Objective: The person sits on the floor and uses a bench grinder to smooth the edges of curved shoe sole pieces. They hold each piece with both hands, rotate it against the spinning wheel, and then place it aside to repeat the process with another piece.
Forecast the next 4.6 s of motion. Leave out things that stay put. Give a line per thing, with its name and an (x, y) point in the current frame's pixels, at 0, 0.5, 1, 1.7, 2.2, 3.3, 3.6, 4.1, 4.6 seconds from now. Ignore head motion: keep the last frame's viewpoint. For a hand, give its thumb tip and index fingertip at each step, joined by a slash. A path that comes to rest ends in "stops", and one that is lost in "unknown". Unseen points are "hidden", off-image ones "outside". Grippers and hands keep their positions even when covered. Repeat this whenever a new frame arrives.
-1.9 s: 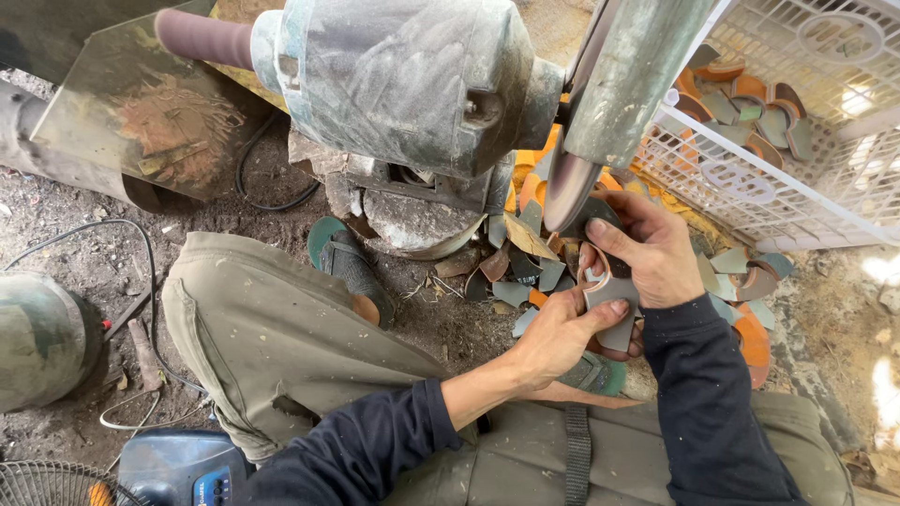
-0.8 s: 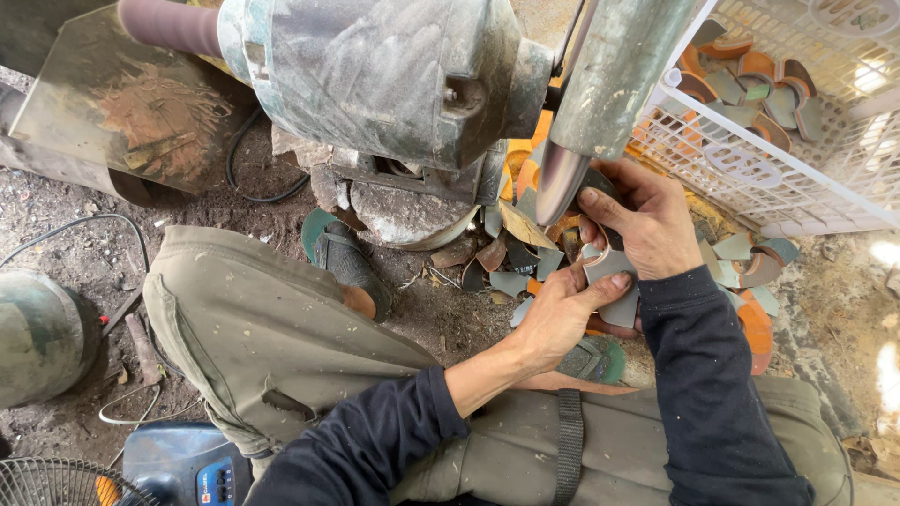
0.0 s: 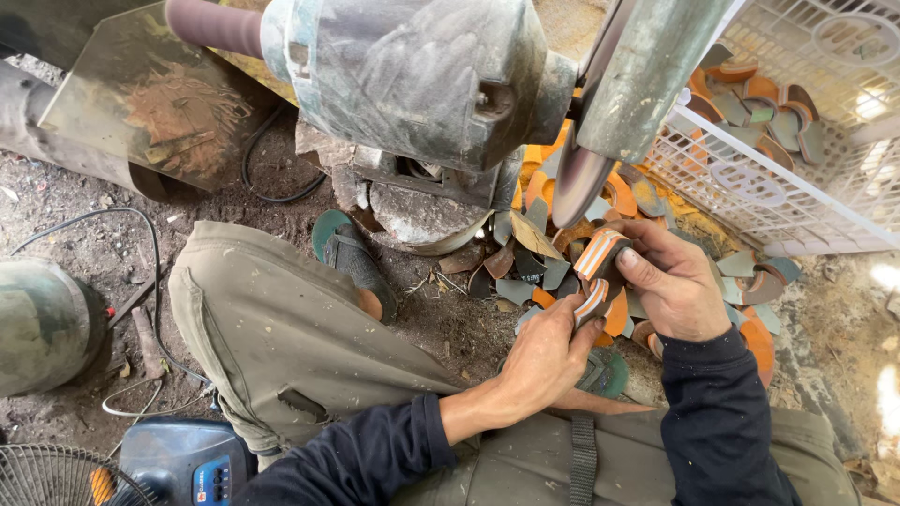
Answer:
curved black and grey sole piece with orange-striped edge: (599, 274) (626, 267) (620, 272) (598, 253) (596, 252) (588, 258) (585, 258) (579, 252) (575, 245)
left hand: (597, 321)/(591, 305) (635, 297)/(643, 295) (632, 306)/(641, 302) (632, 282)/(612, 249) (640, 293)/(634, 270) (618, 311)/(608, 326) (606, 312)/(597, 316) (598, 307)/(587, 307) (588, 297)/(573, 302)
right hand: (628, 256)/(611, 226) (607, 216)/(596, 196) (601, 230)/(591, 214) (607, 244)/(606, 203) (603, 237)/(596, 201) (603, 227)/(602, 198) (601, 225)/(602, 194) (605, 218)/(605, 188) (606, 210)/(609, 183)

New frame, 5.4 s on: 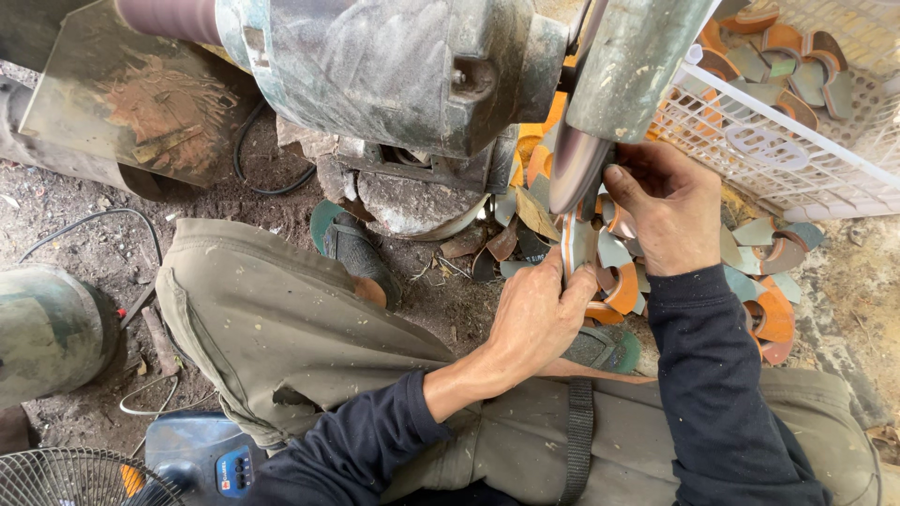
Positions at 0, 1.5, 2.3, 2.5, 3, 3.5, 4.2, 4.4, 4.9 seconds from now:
curved black and grey sole piece with orange-striped edge: (578, 228) (624, 210) (608, 181) (609, 176) (616, 161) (606, 162) (595, 185) (593, 193) (590, 212)
left hand: (587, 269)/(574, 278) (599, 260)/(604, 251) (593, 211)/(596, 217) (592, 209)/(598, 217) (590, 206)/(603, 217) (593, 207)/(613, 214) (596, 221)/(615, 220) (597, 227)/(614, 231) (603, 246)/(625, 242)
right hand: (611, 174)/(615, 151) (667, 194)/(640, 194) (659, 163)/(625, 171) (660, 160)/(629, 169) (649, 144)/(633, 165) (632, 138)/(623, 150) (614, 146)/(615, 160) (610, 152)/(614, 167) (601, 173)/(608, 182)

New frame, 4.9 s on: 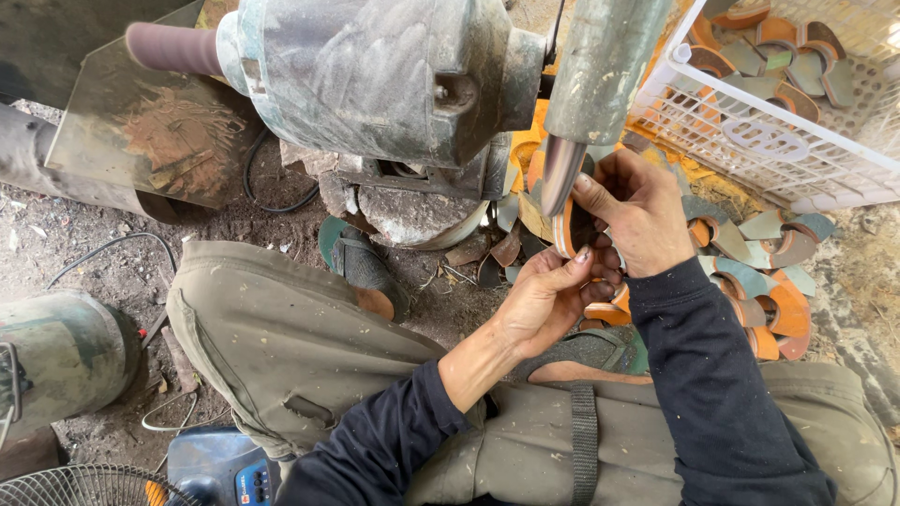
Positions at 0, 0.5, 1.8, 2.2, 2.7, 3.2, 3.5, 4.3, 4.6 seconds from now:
curved black and grey sole piece with orange-striped edge: (571, 218) (569, 235) (570, 218) (571, 211) (572, 206) (571, 205) (568, 205) (554, 213) (546, 217)
left hand: (585, 251)/(608, 246) (587, 267)/(607, 261) (534, 250)/(524, 239) (535, 243)/(523, 238) (539, 235)/(526, 227) (534, 236)/(521, 227) (532, 236)/(519, 231) (525, 239)/(511, 232) (525, 239)/(509, 237)
right hand: (577, 179)/(587, 188) (571, 201)/(585, 202) (582, 231)/(624, 162) (584, 217)/(625, 149) (586, 210)/(624, 143) (584, 210)/(622, 145) (581, 211)/(618, 145) (573, 214)/(605, 153) (568, 217)/(603, 157)

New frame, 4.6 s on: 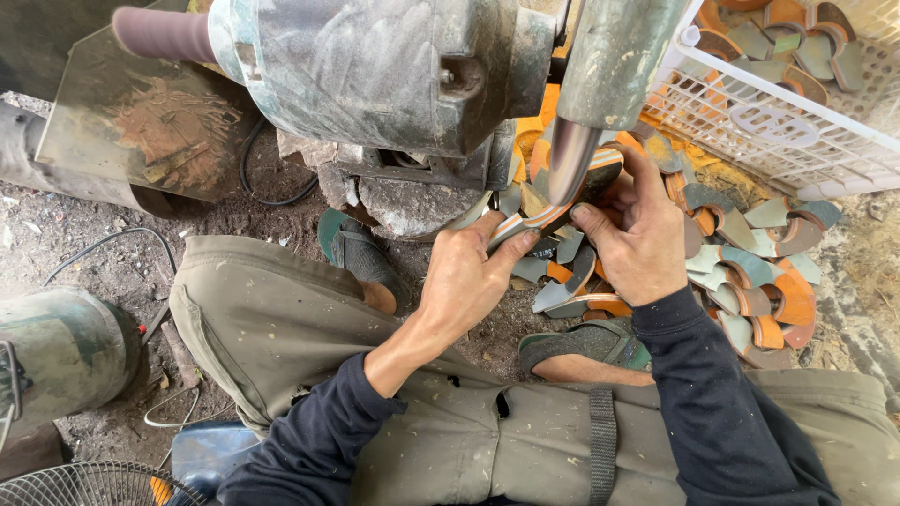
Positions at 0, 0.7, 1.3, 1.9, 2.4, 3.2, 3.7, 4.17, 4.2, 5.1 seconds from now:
curved black and grey sole piece with orange-striped edge: (555, 211) (554, 214) (548, 217) (541, 234) (564, 238) (587, 212) (585, 209) (578, 215) (578, 215) (571, 218)
left hand: (534, 234)/(517, 231) (529, 237)/(511, 231) (522, 241)/(501, 229) (508, 259)/(492, 246) (522, 250)/(515, 228) (535, 220)/(540, 210) (533, 216)/(537, 214) (527, 214)/(528, 219) (526, 214)/(528, 219) (521, 211)/(516, 218)
right hand: (578, 211)/(615, 148) (572, 216)/(602, 158) (559, 220)/(587, 170) (555, 244)/(573, 201) (597, 232)/(600, 195) (606, 209)/(629, 131) (601, 210)/(632, 134) (591, 214)/(623, 142) (590, 215)/(623, 143) (587, 228)/(622, 159)

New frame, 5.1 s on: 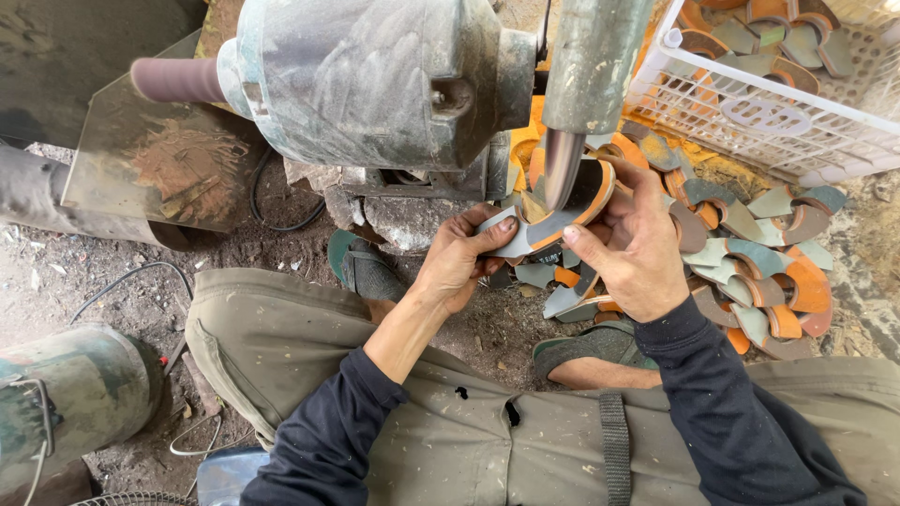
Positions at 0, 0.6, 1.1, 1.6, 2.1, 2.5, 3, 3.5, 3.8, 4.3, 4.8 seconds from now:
curved black and grey sole piece with orange-striped edge: (557, 225) (553, 227) (549, 232) (549, 256) (553, 239) (542, 233) (540, 240) (535, 254) (604, 262) (740, 59) (740, 59)
left hand: (509, 222)/(505, 228) (505, 226)/(504, 229) (501, 228)/(500, 233) (501, 258)/(492, 245) (505, 239)/(501, 232) (494, 225)/(494, 233) (493, 233)/(494, 237) (493, 256)/(480, 231) (501, 255)/(488, 236) (520, 260)/(513, 257) (532, 269)/(526, 268)
right hand: (571, 233)/(599, 165) (564, 243)/(596, 175) (558, 249)/(591, 183) (568, 273)/(592, 218) (574, 246)/(587, 184) (560, 236)/(573, 174) (554, 252)/(566, 192) (577, 260)/(573, 226) (653, 233)/(647, 218) (620, 233)/(625, 222) (579, 267)/(611, 256)

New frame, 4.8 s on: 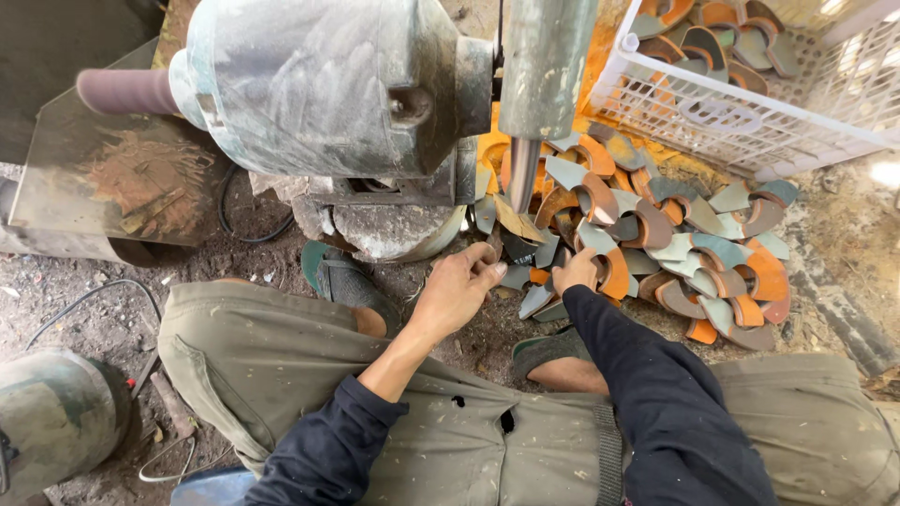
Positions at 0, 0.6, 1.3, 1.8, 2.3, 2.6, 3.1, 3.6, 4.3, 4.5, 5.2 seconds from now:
curved black and grey sole piece with orange-striped edge: hidden (578, 243) (585, 254) (582, 244) (580, 239) (580, 244) (566, 258) (582, 240) (549, 237) (548, 235) (557, 237)
left hand: (502, 270)/(496, 269) (585, 288)/(591, 300) (603, 276)/(613, 276) (598, 264)/(609, 266) (597, 259)/(612, 260) (595, 266)/(606, 267) (565, 311)/(558, 293) (574, 292)/(537, 248) (596, 256)/(580, 235) (603, 255)/(588, 231) (608, 271)/(602, 296)
right hand: (552, 266)/(583, 254) (591, 206)/(570, 189) (550, 208)/(538, 187) (539, 190)/(531, 178) (539, 185)/(530, 174) (538, 193)/(530, 181) (591, 218)/(557, 207) (608, 201)/(611, 199) (547, 230)/(538, 193) (547, 228)/(538, 190) (549, 210)/(537, 181)

